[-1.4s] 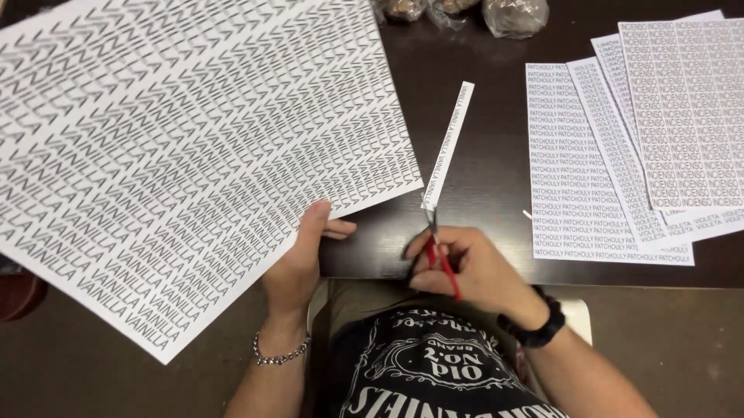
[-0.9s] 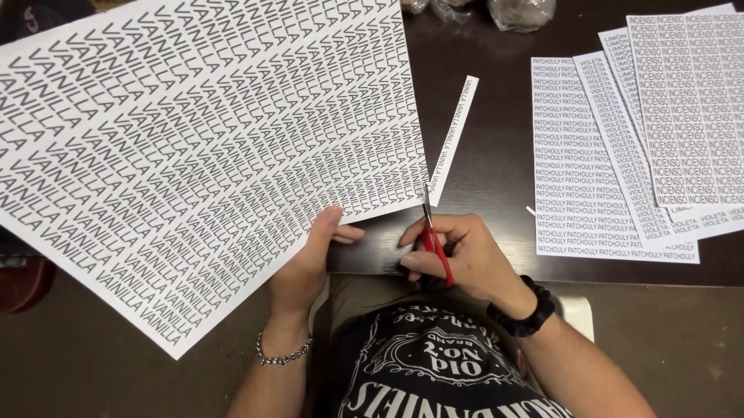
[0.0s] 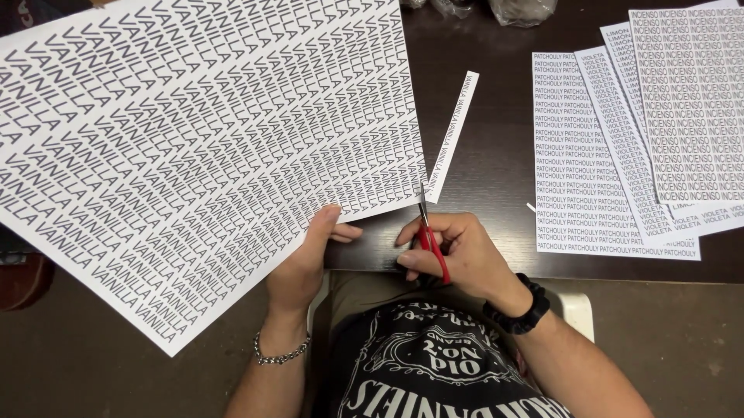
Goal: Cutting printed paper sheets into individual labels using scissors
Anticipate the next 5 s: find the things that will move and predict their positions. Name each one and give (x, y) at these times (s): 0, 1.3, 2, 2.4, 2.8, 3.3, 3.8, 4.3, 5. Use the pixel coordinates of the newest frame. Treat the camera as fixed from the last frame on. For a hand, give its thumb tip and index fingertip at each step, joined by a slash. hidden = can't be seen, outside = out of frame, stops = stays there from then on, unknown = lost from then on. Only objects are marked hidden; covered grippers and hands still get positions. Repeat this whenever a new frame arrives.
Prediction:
VAINILLA printed sheet: (219, 149) (216, 152) (215, 153) (216, 153) (227, 157) (226, 166) (218, 154) (218, 168) (239, 165)
red-handled scissors: (427, 232) (424, 232) (422, 232) (423, 231) (434, 229) (432, 230) (432, 216) (430, 222) (440, 239)
left hand: (334, 212)/(348, 229) (327, 210)/(341, 228) (330, 213)/(343, 231) (329, 213)/(342, 230) (344, 220)/(359, 239) (340, 228)/(355, 248) (340, 220)/(353, 238) (348, 239)/(358, 260) (355, 247)/(361, 268)
right hand: (398, 262)/(394, 246) (396, 260)/(392, 248) (395, 261)/(391, 248) (391, 258)/(391, 251) (398, 251)/(400, 249) (397, 251)/(401, 251) (401, 242)/(397, 235) (394, 241)/(395, 240) (394, 255)/(397, 252)

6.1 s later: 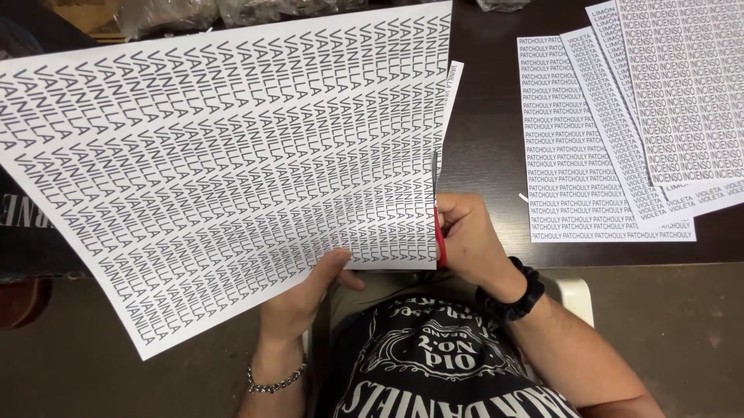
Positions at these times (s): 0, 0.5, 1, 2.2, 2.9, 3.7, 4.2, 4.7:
VAINILLA printed sheet: (238, 172) (244, 176) (269, 153) (321, 199) (321, 207) (326, 214) (328, 219) (332, 226)
red-handled scissors: (438, 217) (441, 209) (466, 197) (459, 212) (459, 207) (464, 202) (472, 198) (472, 194)
left hand: (353, 264)/(355, 268) (354, 268)/(358, 273) (142, 313)/(152, 203) (256, 223)/(208, 178) (249, 233)/(201, 179) (253, 237)/(209, 182) (257, 237)/(215, 180) (261, 239)/(225, 185)
right hand: (395, 239)/(399, 220) (391, 231)/(392, 206) (418, 210)/(421, 184) (419, 231)/(425, 218) (414, 225)/(420, 215) (414, 218)/(422, 204) (416, 214)/(429, 201) (416, 212)/(428, 198)

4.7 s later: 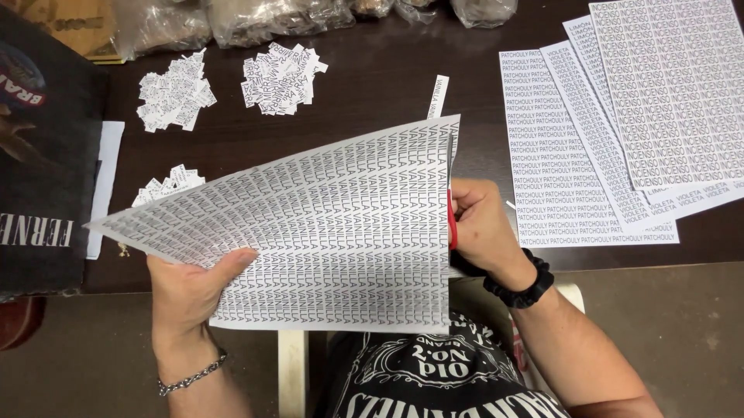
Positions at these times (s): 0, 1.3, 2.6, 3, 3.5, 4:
VAINILLA printed sheet: (319, 237) (251, 176) (326, 192) (340, 154) (227, 134) (205, 164)
red-handled scissors: (451, 201) (506, 98) (474, 202) (469, 191) (443, 213) (409, 235)
left hand: (249, 252)/(211, 200) (206, 224)/(149, 183) (232, 367)/(242, 271) (315, 344)/(277, 268) (290, 217)/(316, 225) (302, 236)/(316, 249)
right hand: (398, 220)/(410, 207) (467, 126)/(479, 131) (436, 192)/(468, 182) (426, 190)/(461, 175) (417, 242)/(410, 239) (389, 266)/(382, 245)

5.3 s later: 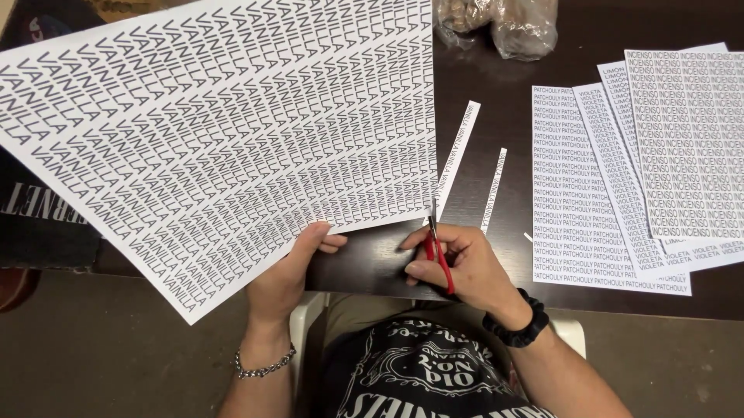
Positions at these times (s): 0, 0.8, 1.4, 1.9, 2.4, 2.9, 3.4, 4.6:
VAINILLA printed sheet: (244, 137) (244, 140) (256, 157) (268, 164) (276, 127) (283, 118) (282, 134) (313, 123)
red-handled scissors: (435, 243) (438, 243) (447, 245) (454, 249) (462, 236) (462, 241) (469, 237) (491, 236)
left hand: (323, 230)/(331, 243) (325, 232)/(333, 245) (342, 253)/(355, 270) (346, 252)/(358, 269) (349, 230)/(360, 247) (344, 228)/(347, 242) (355, 234)/(367, 256) (205, 255)/(185, 185)
right hand: (407, 271)/(404, 249) (402, 269)/(404, 260) (408, 269)/(409, 259) (413, 269)/(414, 266) (421, 252)/(421, 249) (418, 258)/(418, 253) (428, 249)/(429, 249) (447, 238)/(444, 217)

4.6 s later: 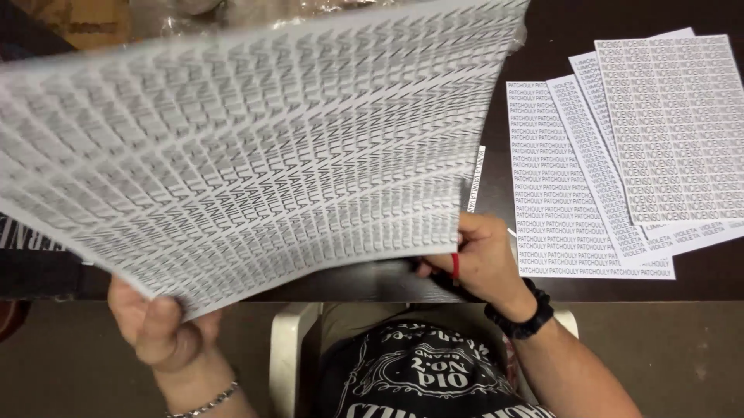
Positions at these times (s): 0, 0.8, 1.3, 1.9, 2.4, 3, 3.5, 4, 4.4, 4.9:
VAINILLA printed sheet: (273, 157) (321, 197) (345, 183) (320, 206) (320, 208) (324, 210) (328, 215) (332, 222) (336, 230) (343, 238)
red-handled scissors: (457, 244) (449, 257) (462, 265) (464, 254) (467, 253) (466, 256) (465, 253) (470, 248) (474, 246) (476, 241)
left hand: (177, 302)/(150, 233) (227, 252)/(220, 251) (246, 240)/(201, 218) (250, 230)/(215, 204) (257, 229)/(222, 203) (260, 232)/(226, 197) (265, 237)/(235, 204) (270, 240)/(240, 204) (271, 246)/(241, 206) (274, 251)/(247, 213)
right hand: (417, 251)/(412, 230) (413, 243)/(417, 243) (420, 259)/(421, 254) (419, 277)/(426, 271) (427, 292)/(432, 272) (423, 279)/(431, 269) (441, 260)/(467, 274) (427, 258)/(457, 269) (427, 260)/(435, 255) (427, 261)/(430, 245)

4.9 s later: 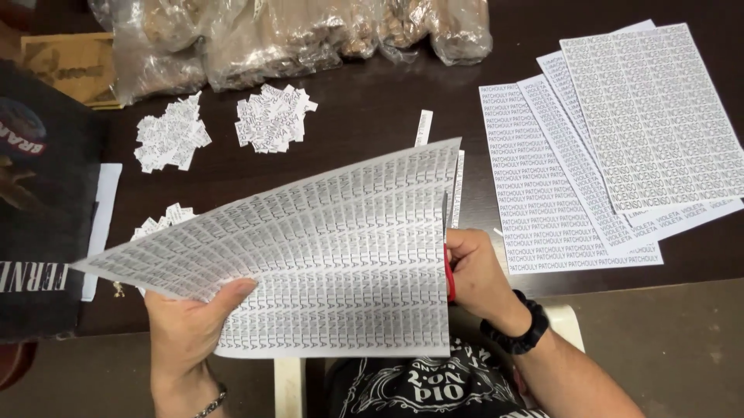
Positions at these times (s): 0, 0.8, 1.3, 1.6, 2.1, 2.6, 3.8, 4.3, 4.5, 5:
VAINILLA printed sheet: (320, 261) (319, 270) (318, 275) (318, 276) (315, 262) (286, 201) (222, 187) stops
red-handled scissors: (448, 253) (445, 247) (445, 244) (443, 241) (442, 228) (441, 79) (408, 263) stops
left hand: (250, 281)/(222, 246) (255, 286)/(228, 250) (256, 289)/(236, 262) (258, 289)/(240, 268) (260, 285)/(214, 300) (241, 251)/(213, 245) (198, 243)/(164, 228) (198, 243)/(164, 229) (199, 243)/(170, 239) (194, 242)/(139, 213)
right hand: (402, 278)/(403, 262) (402, 266)/(416, 265) (400, 264)/(402, 253) (401, 260)/(421, 266) (399, 246)/(406, 243) (404, 87)/(438, 94) (386, 298)/(379, 283) (386, 297)/(381, 282) (386, 295)/(382, 283) (384, 291)/(386, 288)

